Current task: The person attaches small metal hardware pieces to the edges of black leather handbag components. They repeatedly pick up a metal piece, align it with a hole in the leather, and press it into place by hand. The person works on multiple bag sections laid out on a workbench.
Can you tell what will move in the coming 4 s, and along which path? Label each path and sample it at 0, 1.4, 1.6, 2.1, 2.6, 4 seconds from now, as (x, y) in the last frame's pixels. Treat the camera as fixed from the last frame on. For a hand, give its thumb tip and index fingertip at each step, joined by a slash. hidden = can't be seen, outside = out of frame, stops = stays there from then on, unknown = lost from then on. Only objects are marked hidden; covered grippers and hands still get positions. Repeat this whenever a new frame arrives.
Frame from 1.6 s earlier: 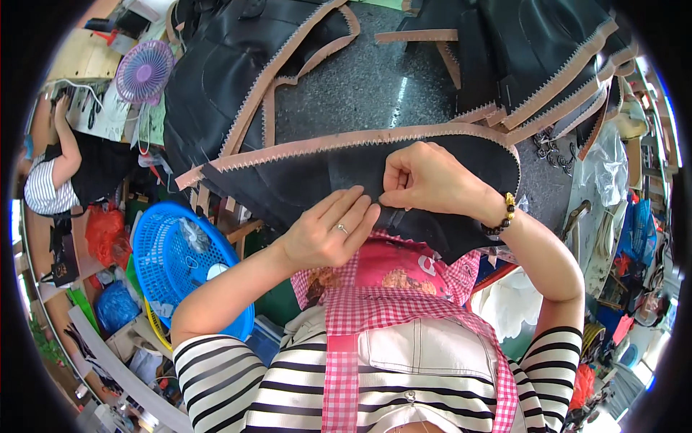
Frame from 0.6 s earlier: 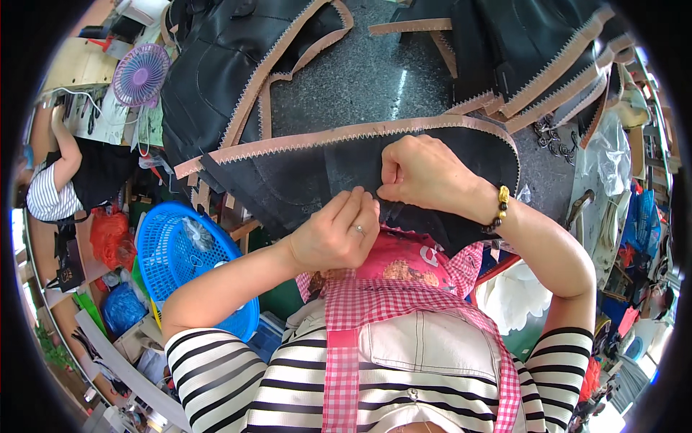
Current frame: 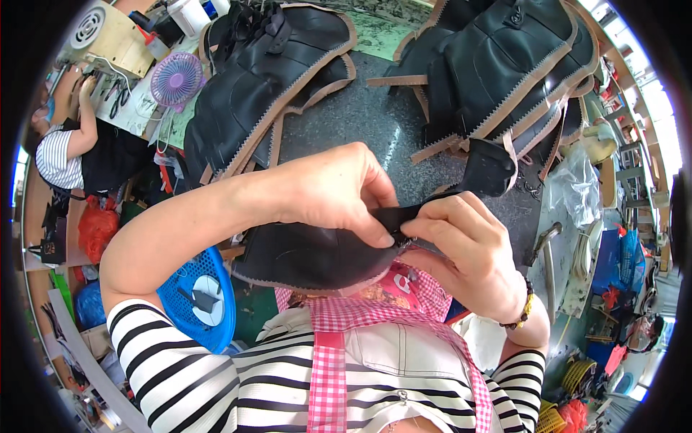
black leather panel with tan zigzag trim: (395, 225) (410, 248) (406, 248) (405, 251) (403, 254) (397, 268)
left hand: (383, 247)/(388, 233) (391, 277)/(403, 261) (389, 294)/(395, 270) (397, 291)/(397, 272) (399, 292)/(396, 278) (391, 296)/(395, 278)
right hand: (416, 263)/(417, 233) (416, 286)/(411, 271) (412, 287)/(406, 272) (411, 289)/(405, 273) (410, 292)/(405, 276) (409, 288)/(411, 256)

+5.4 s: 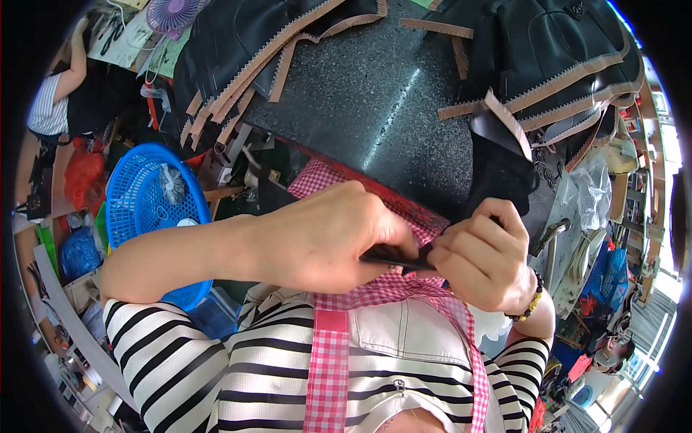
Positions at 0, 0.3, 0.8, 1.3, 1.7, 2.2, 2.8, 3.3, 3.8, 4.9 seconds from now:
black leather panel with tan zigzag trim: (422, 258) (422, 272) (422, 264) (416, 135) (392, 134) (387, 134) (386, 131) (398, 132) (399, 132) (409, 142)
left hand: (388, 275)/(409, 259) (393, 276)/(415, 271) (392, 280)/(400, 271) (376, 181)/(397, 165) (366, 190)/(387, 171) (365, 188)/(385, 173) (365, 183)/(387, 169) (370, 185)/(404, 170) (371, 189)/(403, 172) (368, 184)/(401, 172)
right hand: (432, 271)/(442, 257) (435, 297)/(442, 260) (434, 281)/(449, 251) (454, 217)/(461, 198) (408, 172)/(419, 178) (404, 174)/(420, 178) (403, 172)/(423, 179) (423, 176)/(434, 179) (417, 175)/(429, 180) (414, 182)/(431, 191)

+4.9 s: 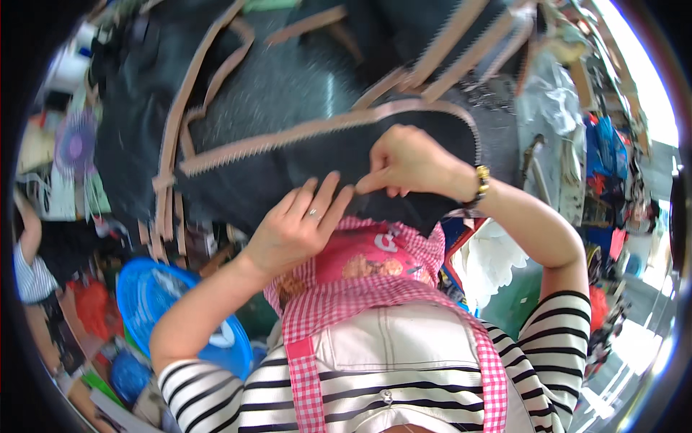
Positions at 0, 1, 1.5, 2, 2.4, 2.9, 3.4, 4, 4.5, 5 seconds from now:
black leather panel with tan zigzag trim: (335, 162) outside stops
small dark metal ornament: hidden hidden (431, 203) (411, 232) (410, 240) (412, 244) (409, 233) (409, 245) (407, 219) (394, 181)
left hand: (322, 216)/(346, 189) outside (407, 198)/(417, 195) (388, 246)/(402, 246) (387, 255)/(402, 243) (385, 245)/(402, 249) (400, 240)/(397, 234) (401, 247)/(407, 231) (400, 215)/(400, 212) (158, 77)/(125, 77)
right hand: (364, 189)/(385, 188) (475, 111)/(477, 102) (448, 211)/(443, 197) (431, 241)/(427, 229) (421, 247)/(410, 234) (432, 251)/(418, 242) (424, 237)/(423, 221) (415, 231)/(410, 231) (409, 225)/(409, 214) (403, 188)/(403, 181)

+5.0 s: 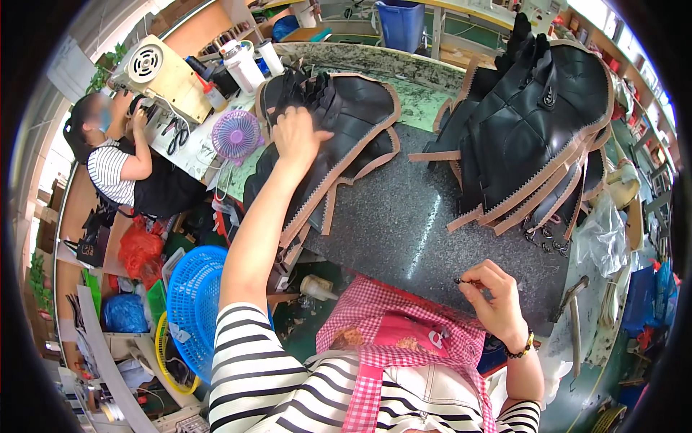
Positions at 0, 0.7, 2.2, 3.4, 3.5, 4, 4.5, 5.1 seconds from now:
black leather panel with tan zigzag trim: (314, 141) (431, 238) (424, 258) (410, 268) (410, 271) (406, 280) (407, 272) (406, 274)
small dark metal ornament: (458, 281) hidden (416, 301) (406, 297) (405, 302) (397, 318) stops
left hand: (326, 137)/(303, 120) (399, 254)/(393, 237) (409, 305)/(397, 297) (390, 313)/(379, 305) (387, 317)/(370, 316) (390, 327)/(378, 321) (384, 326)/(377, 324) (389, 330)/(377, 325)
right hand: (463, 288)/(464, 283) (454, 293)/(452, 287) (425, 297)/(435, 287) (409, 303)/(410, 297) (408, 308)/(408, 303) (403, 322)/(405, 317) (401, 318)/(402, 314) (404, 317)/(406, 306)

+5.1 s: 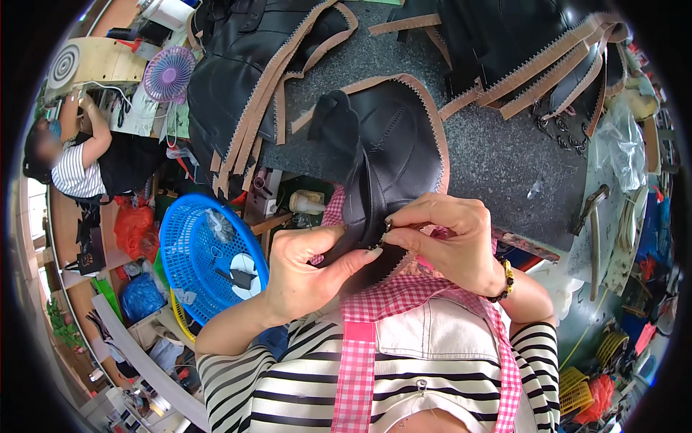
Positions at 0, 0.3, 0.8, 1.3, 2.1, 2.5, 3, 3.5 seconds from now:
black leather panel with tan zigzag trim: (381, 179) (387, 183) (392, 182) (400, 190) (406, 239) (429, 214) (447, 221) (417, 231)
small dark metal ornament: (384, 233) (390, 234) (402, 240) (396, 253) (398, 262) (406, 258) (417, 254) (428, 249)
left hand: (375, 256)/(359, 252) (376, 254)/(371, 245) (385, 260)/(366, 262) (383, 262)/(368, 261) (382, 270)/(393, 249) (374, 279)/(400, 246) (392, 282)/(420, 250) (399, 258)/(396, 233)
right hand: (393, 237)/(393, 222) (399, 238)/(399, 224) (409, 244)/(409, 227) (421, 231)/(410, 187) (426, 247)/(425, 229) (455, 261)/(455, 254) (454, 265)/(463, 263) (453, 233)/(443, 199)

